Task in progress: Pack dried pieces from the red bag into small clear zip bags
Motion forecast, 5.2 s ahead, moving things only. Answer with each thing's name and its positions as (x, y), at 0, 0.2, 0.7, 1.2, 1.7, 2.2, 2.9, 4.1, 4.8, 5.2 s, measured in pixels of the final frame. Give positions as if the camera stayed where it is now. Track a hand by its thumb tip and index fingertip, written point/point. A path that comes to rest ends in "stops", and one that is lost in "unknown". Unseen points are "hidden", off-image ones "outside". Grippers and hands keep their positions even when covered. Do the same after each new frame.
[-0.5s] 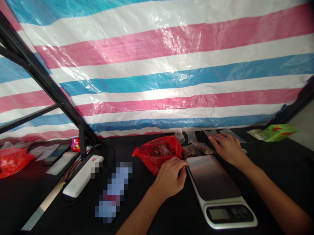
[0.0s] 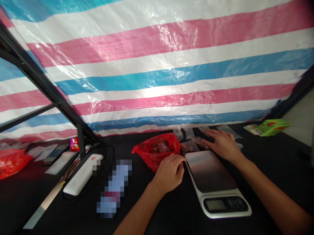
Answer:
red plastic bag of dried pieces: (156, 151) (156, 151) (156, 151) (156, 151) (156, 151) (156, 151) (156, 151) (156, 151) (160, 160) (162, 155)
small clear zip bag: (204, 131) (204, 131) (203, 126) (202, 137) (188, 136) (184, 146) (188, 162) (146, 144) (151, 145) (149, 143)
small clear plastic scoop cup: (162, 147) (162, 147) (162, 147) (162, 147) (162, 147) (162, 147) (162, 147) (162, 147) (169, 143) (173, 141)
left hand: (182, 164)/(189, 162) (182, 162)/(187, 157) (186, 162)/(186, 149) (187, 161)/(188, 152) (181, 158)/(185, 152) (184, 160)/(186, 158) (191, 167)/(188, 150) (147, 145)/(145, 140) (154, 147)/(155, 142) (146, 145)/(150, 137)
right hand: (202, 139)/(202, 132) (202, 138)/(201, 130) (205, 134)/(202, 123) (204, 136)/(201, 126) (197, 141)/(194, 133) (189, 159)/(188, 160) (188, 161)/(192, 163) (194, 155)/(194, 157) unknown

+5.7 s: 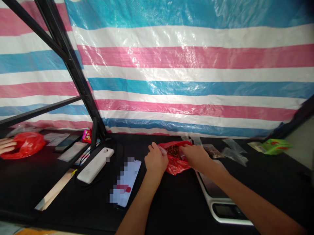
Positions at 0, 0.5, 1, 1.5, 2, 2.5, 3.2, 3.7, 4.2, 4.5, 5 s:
small clear zip bag: (162, 151) (162, 146) (160, 148) (161, 149) (169, 151) (175, 157) (174, 155) (177, 155) stops
small clear plastic scoop cup: (182, 151) (180, 152) (178, 153) (174, 152) (178, 147) (181, 155) (181, 153) (181, 154) (182, 154) (183, 153) (185, 152)
left hand: (163, 152)/(157, 148) (166, 152)/(162, 144) (167, 151)/(163, 147) (167, 152)/(163, 148) (164, 155)/(167, 147) (175, 160)/(175, 154) (179, 158)/(177, 149) (182, 158)/(180, 143) (182, 158)/(178, 141) (185, 158)/(180, 149) (186, 159)/(181, 150)
right hand: (188, 155)/(182, 153) (184, 157)/(181, 156) (182, 157)/(178, 156) (175, 156)/(172, 154) (181, 150)/(175, 144) (181, 160)/(176, 151) (183, 156)/(176, 148) (184, 157)/(177, 150) (182, 159)/(177, 152) (185, 156)/(179, 151) (185, 156)/(181, 150)

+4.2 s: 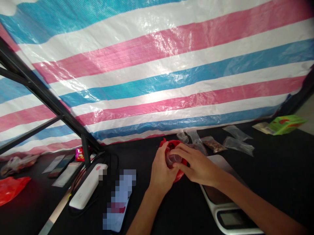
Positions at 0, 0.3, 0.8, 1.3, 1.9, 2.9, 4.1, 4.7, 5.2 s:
small clear zip bag: (169, 159) (171, 160) (172, 159) (158, 154) (156, 155) (161, 156) (158, 154) (164, 155) (167, 158)
small clear plastic scoop cup: (174, 157) (173, 157) (176, 155) (177, 145) (178, 158) (179, 159) (176, 160) (173, 148) (171, 157)
left hand: (176, 161)/(169, 143) (179, 161)/(174, 151) (180, 161)/(175, 151) (164, 151)/(158, 147) (160, 157)/(154, 148) (168, 156)/(167, 149) (167, 152)/(162, 147) (165, 154)/(163, 148) (171, 159)/(170, 146)
right hand: (175, 163)/(169, 157) (176, 160)/(169, 155) (176, 160)/(172, 153) (180, 148)/(176, 142) (183, 158)/(177, 155) (179, 163)/(176, 159) (177, 163)/(174, 159) (177, 153)/(172, 144) (174, 162)/(167, 153)

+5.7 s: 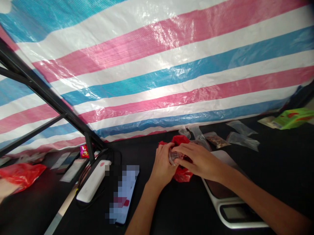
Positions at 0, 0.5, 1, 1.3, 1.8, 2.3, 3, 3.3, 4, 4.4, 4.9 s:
red plastic bag of dried pieces: (181, 161) (181, 161) (181, 161) (181, 161) (181, 161) (178, 160) stops
small clear zip bag: (172, 157) (170, 155) (169, 155) (171, 154) (151, 150) (162, 155) (160, 156) (160, 155) (155, 152) (155, 151) (167, 157)
small clear plastic scoop cup: (176, 155) (174, 155) (174, 154) (176, 152) (184, 152) (183, 158) (183, 157) (180, 157) (178, 152) (176, 143) (172, 153)
left hand: (179, 158)/(174, 146) (177, 156)/(172, 149) (177, 156)/(171, 150) (174, 155)/(174, 150) (156, 144)/(153, 149) (173, 161)/(167, 152) (167, 160)/(166, 153) (167, 161)/(167, 154) (162, 153)/(159, 149) (159, 150)/(158, 148) (173, 156)/(171, 152)
right hand: (176, 160)/(171, 154) (176, 160)/(171, 153) (177, 159)/(169, 152) (178, 155)/(174, 148) (189, 154)/(183, 152) (189, 160)/(180, 157) (187, 161)/(182, 159) (183, 159)/(179, 157) (184, 155)/(179, 153) (181, 147)/(176, 140) (180, 155)/(168, 150)

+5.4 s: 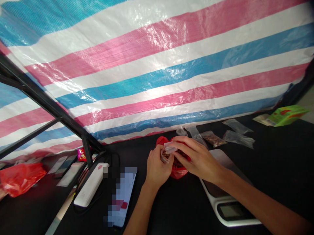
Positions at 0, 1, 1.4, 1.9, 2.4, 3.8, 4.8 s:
small clear zip bag: (165, 156) (156, 152) (160, 153) (158, 153) stops
small clear plastic scoop cup: (170, 149) (180, 151) (178, 151) (178, 155) (180, 153) (173, 157) (177, 156)
left hand: (172, 154)/(169, 153) (162, 151)/(158, 151) (170, 153)/(163, 152) (169, 152)/(162, 152) (163, 147)/(159, 148) stops
right hand: (177, 152)/(168, 145) (183, 151)/(178, 150) (182, 153)/(177, 150) (183, 158)/(175, 154) (181, 157)/(176, 154) (181, 159)/(168, 154) (181, 152)/(173, 152)

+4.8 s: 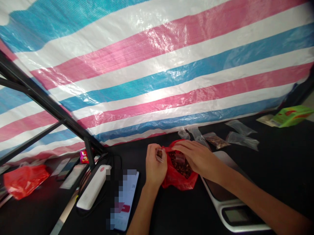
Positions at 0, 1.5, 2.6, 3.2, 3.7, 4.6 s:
small clear zip bag: (159, 155) (161, 156) (160, 160) (167, 158) stops
small clear plastic scoop cup: (180, 158) (180, 160) (180, 159) (174, 155) (171, 153) (171, 159)
left hand: (164, 149)/(164, 151) (167, 153)/(163, 153) (170, 152)/(165, 156) (172, 156)/(172, 154) (174, 155)/(173, 153) (172, 157)/(163, 148)
right hand: (184, 154)/(175, 154) (183, 160)/(178, 159) (187, 163)/(176, 159) (180, 156)/(168, 149) (180, 156)/(167, 148) (176, 167)/(169, 163)

